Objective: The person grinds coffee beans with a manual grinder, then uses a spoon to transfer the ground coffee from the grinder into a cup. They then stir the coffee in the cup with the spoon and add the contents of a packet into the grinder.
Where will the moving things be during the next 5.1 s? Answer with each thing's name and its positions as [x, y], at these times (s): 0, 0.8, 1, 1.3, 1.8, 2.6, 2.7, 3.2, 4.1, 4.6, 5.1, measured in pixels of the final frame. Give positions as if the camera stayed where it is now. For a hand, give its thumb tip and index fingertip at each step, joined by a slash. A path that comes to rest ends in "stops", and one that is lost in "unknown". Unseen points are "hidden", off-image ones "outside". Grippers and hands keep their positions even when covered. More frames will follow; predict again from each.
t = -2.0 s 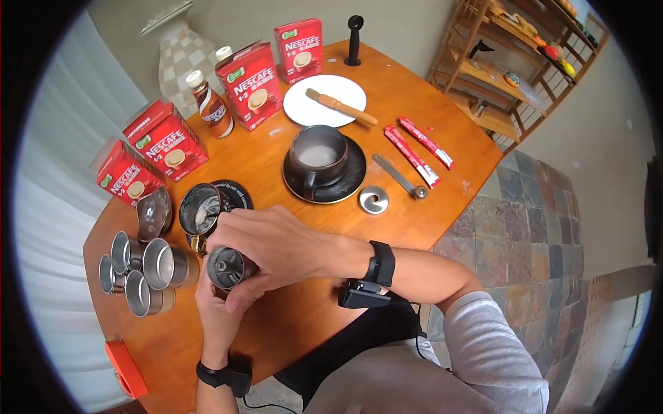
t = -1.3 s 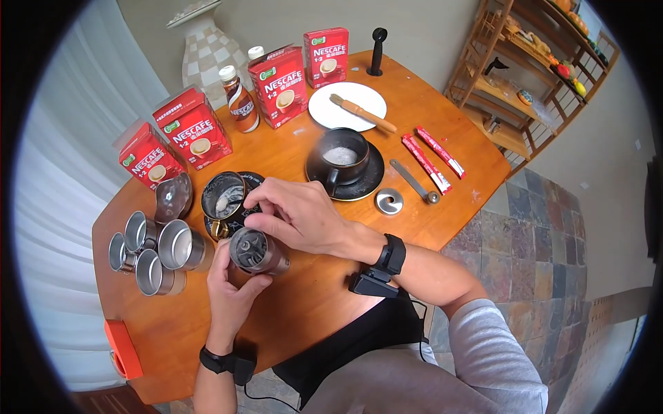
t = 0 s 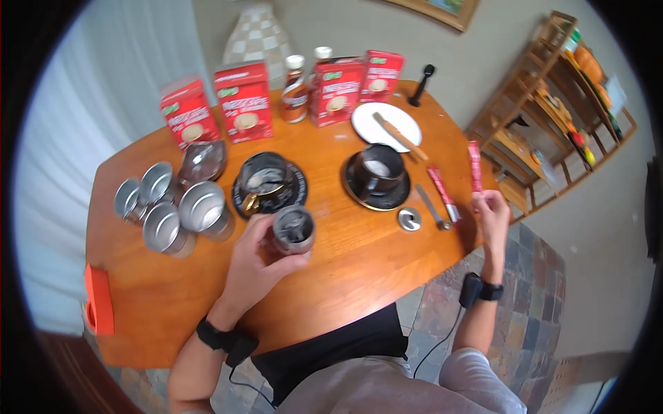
red coffee stick packet: [476, 171] [342, 213] [338, 215] [325, 216] [323, 208] [344, 216] [349, 216] [351, 218] [347, 223] [342, 232] [374, 211]
right hand: [475, 193]/[476, 197] [384, 229]/[389, 216] [383, 226]/[384, 211] [365, 233]/[370, 208] [364, 201]/[373, 185] [383, 215]/[399, 203] [390, 213]/[405, 202] [397, 210]/[404, 210] [385, 229]/[377, 228] [369, 246]/[363, 240] [395, 237]/[389, 231]

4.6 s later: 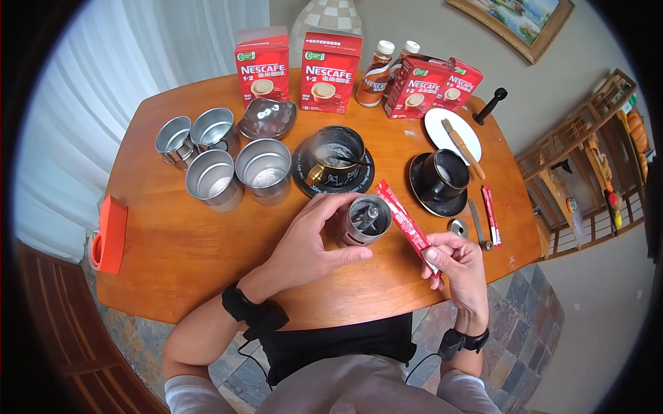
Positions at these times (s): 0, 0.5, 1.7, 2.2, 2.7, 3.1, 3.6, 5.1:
steel manual coffee grinder body: [364, 220] [362, 222] [353, 222] [354, 222] [354, 222] [355, 222] [357, 221] [377, 232]
red coffee stick packet: [408, 227] [442, 214] [504, 211] [525, 221] [524, 217] [508, 213] [508, 221] [508, 221]
left hand: [367, 258]/[359, 195] [365, 258]/[358, 197] [362, 259]/[353, 200] [363, 258]/[354, 201] [362, 259]/[354, 201] [361, 258]/[354, 201] [363, 258]/[355, 200] [389, 260]/[396, 238]
right hand: [428, 247]/[421, 240] [455, 245]/[449, 238] [506, 223]/[512, 225] [524, 223]/[523, 220] [522, 225]/[523, 225] [515, 225]/[518, 225] [453, 241]/[468, 225] [375, 254]/[387, 217]

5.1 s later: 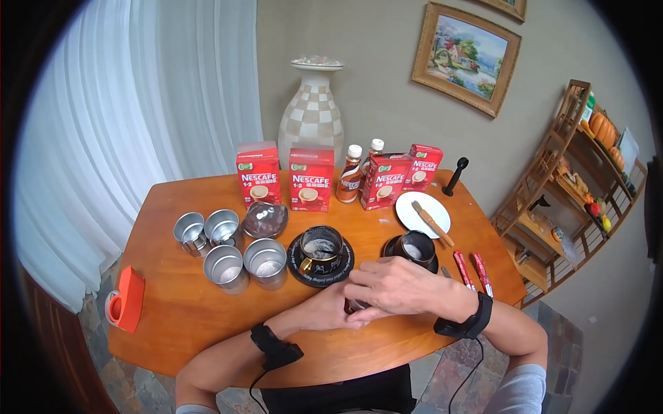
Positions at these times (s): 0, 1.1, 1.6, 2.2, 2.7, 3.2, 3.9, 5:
metal crank handle with knob: [446, 273] [446, 273] [446, 273] [446, 273] [446, 273] [447, 287] stops
red coffee stick packet: [464, 271] [464, 271] [464, 271] [464, 271] [482, 260] [498, 275] [497, 272] [481, 237]
left hand: [367, 324]/[371, 307] [368, 328]/[375, 303] [370, 331]/[379, 294] stops
right hand: [352, 319]/[358, 292] [353, 312]/[373, 291] [351, 313]/[375, 290] [352, 310]/[370, 289] [453, 298]/[470, 295] [446, 298]/[459, 299] [502, 271]/[504, 268] [487, 234]/[487, 226]

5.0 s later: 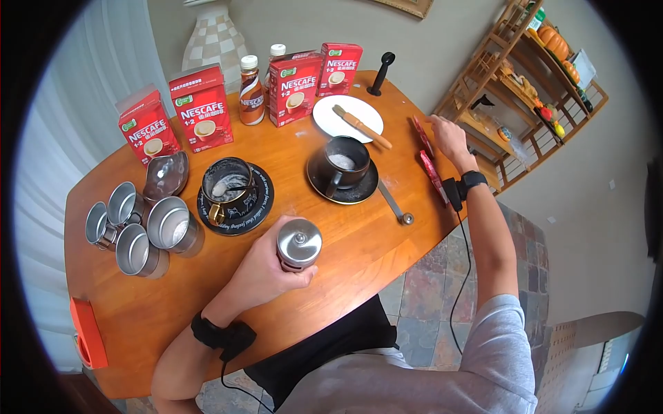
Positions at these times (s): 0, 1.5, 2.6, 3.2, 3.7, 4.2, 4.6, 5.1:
round steel grinder lid: [299, 240] [302, 243] [292, 242] [286, 243] [288, 246] [296, 241] [300, 239] [305, 238]
metal crank handle with knob: [394, 203] [394, 203] [394, 203] [394, 203] [394, 203] [394, 203] [392, 203] [411, 209]
right hand: [429, 133]/[428, 124] [302, 274]/[279, 237] [286, 268]/[287, 235] [275, 254]/[287, 229] [275, 258]/[287, 228] [273, 258]/[305, 220] [397, 217]/[413, 212] [421, 206]/[425, 199]

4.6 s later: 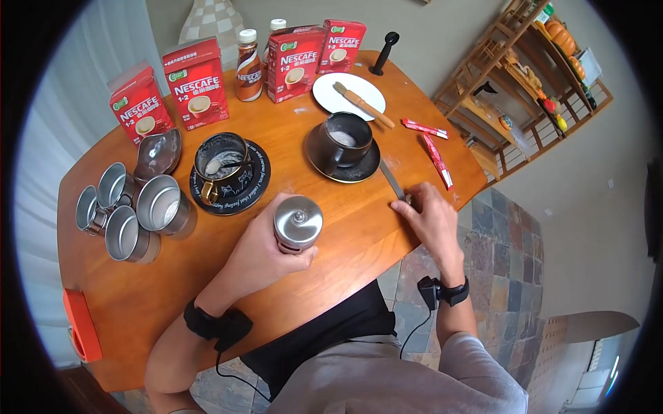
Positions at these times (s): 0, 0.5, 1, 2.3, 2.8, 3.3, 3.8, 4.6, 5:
round steel grinder lid: [298, 218] [304, 217] [308, 217] stops
metal crank handle with knob: [395, 183] [413, 191] [336, 215] [339, 208] [336, 204] [347, 205] [342, 207] [339, 201] [347, 212]
right hand: [399, 198]/[416, 193] [424, 187]/[429, 181] [357, 215]/[351, 200] [356, 201]/[350, 190] [355, 197]/[349, 192] [364, 196]/[359, 192] [356, 197]/[353, 195] [351, 207]/[356, 188] [355, 236]/[364, 206]

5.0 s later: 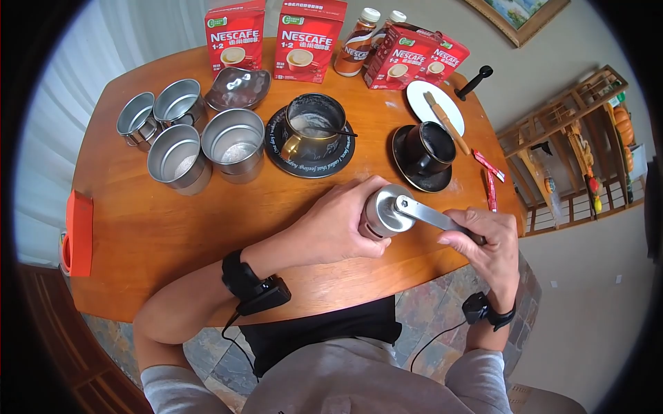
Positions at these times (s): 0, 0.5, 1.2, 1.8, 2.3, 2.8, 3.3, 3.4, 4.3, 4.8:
metal crank handle with knob: [435, 217] [426, 235] [394, 172] [397, 222] [409, 178] [396, 225] [409, 178] [431, 200] [428, 188] [431, 204]
left hand: [382, 243]/[391, 200] [386, 243]/[391, 199] [389, 246]/[391, 203] [394, 251]/[394, 211] [389, 244]/[392, 202] [396, 247]/[393, 211] [388, 244]/[393, 203] [388, 243]/[394, 202] [389, 241]/[393, 200] [384, 247]/[388, 212]
right hand: [434, 242]/[446, 218] [411, 269]/[435, 255] [373, 115]/[380, 120] [315, 320]/[344, 288] [419, 139]/[430, 131] [332, 320]/[338, 283] [422, 141]/[430, 127] [463, 205]/[470, 192] [452, 179]/[459, 169] [296, 201]/[299, 172]

